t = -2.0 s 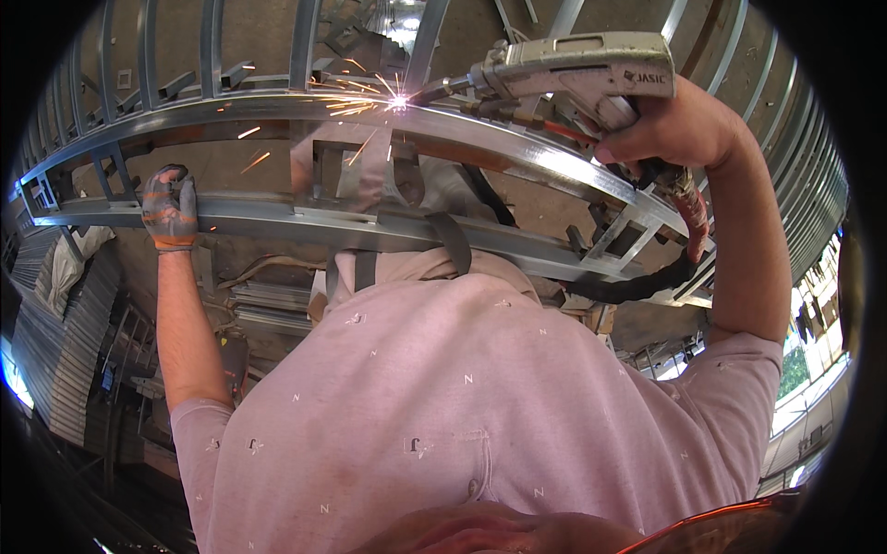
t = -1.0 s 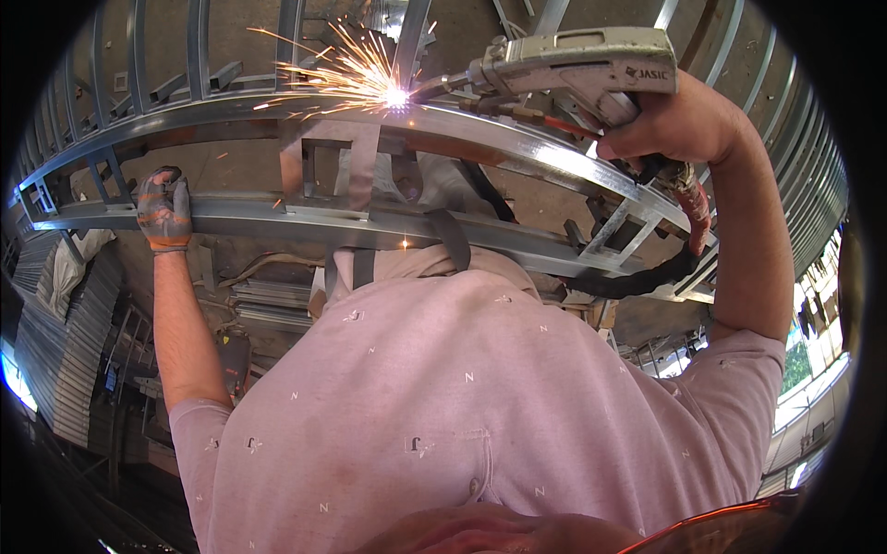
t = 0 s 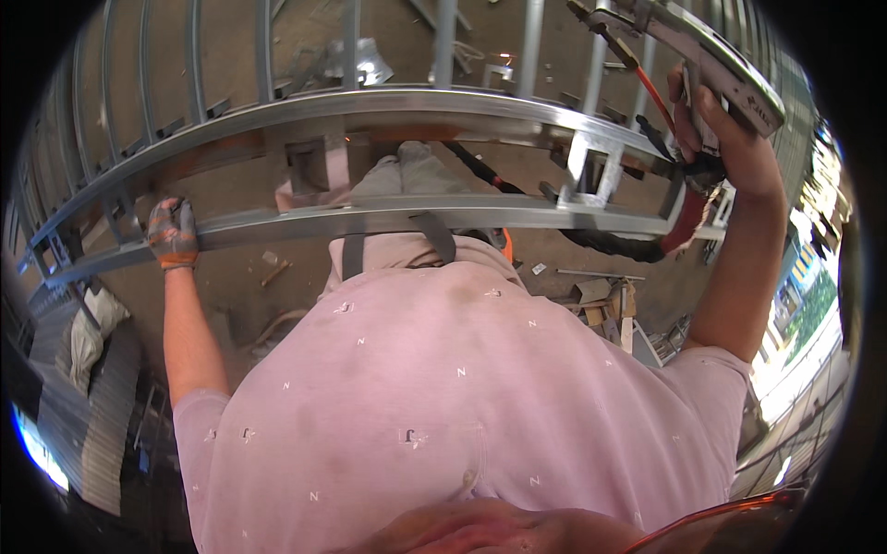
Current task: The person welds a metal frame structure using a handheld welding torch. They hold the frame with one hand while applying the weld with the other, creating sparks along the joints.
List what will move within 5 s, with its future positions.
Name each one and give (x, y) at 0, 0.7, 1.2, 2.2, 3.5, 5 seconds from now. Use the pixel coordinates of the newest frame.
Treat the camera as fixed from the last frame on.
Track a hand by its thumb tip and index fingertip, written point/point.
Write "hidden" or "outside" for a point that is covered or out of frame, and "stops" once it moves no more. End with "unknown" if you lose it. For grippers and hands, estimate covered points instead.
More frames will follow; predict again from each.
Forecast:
handheld JASIC welding torch: (710, 62) (813, 409) (800, 321) (548, 32) (546, 30) (564, 39)
left hand: (183, 202)/(176, 200) (362, 199)/(356, 187) (432, 193)/(427, 180) (461, 212)/(441, 203) (458, 215)/(441, 204) (455, 215)/(438, 204)
right hand: (693, 94)/(671, 85) (825, 404)/(827, 386) unknown

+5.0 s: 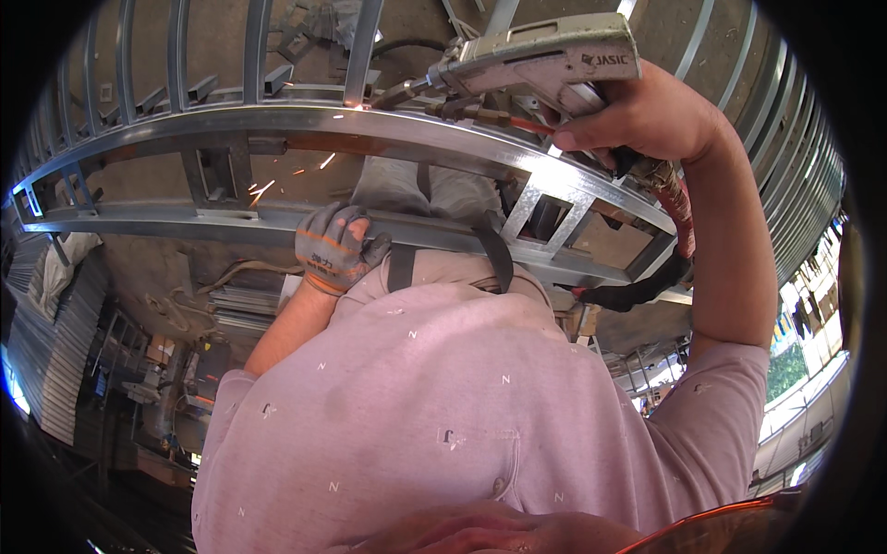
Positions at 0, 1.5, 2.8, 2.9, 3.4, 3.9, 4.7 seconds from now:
handheld JASIC welding torch: (547, 60) (625, 118) (613, 111) (613, 112) (615, 115) (619, 120) (623, 119)
left hand: (383, 232)/(364, 219) (377, 229)/(363, 219) (371, 229)/(360, 220) stops
right hand: (560, 141)/(543, 106) (630, 189)/(616, 148) (626, 187)/(609, 143) (626, 188)/(609, 143) (629, 191)/(613, 142) (635, 192)/(618, 146) (639, 197)/(622, 151)

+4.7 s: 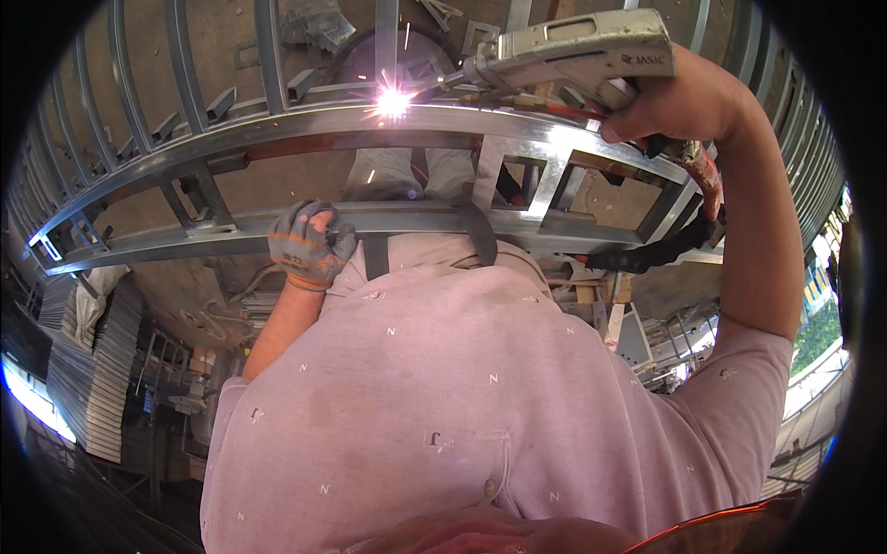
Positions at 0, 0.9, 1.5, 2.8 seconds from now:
handheld JASIC welding torch: (579, 53) (669, 112) (660, 105) (642, 92)
right hand: (619, 140)/(590, 90) (677, 179)/(662, 137) (672, 179)/(651, 129) (663, 165)/(634, 113)

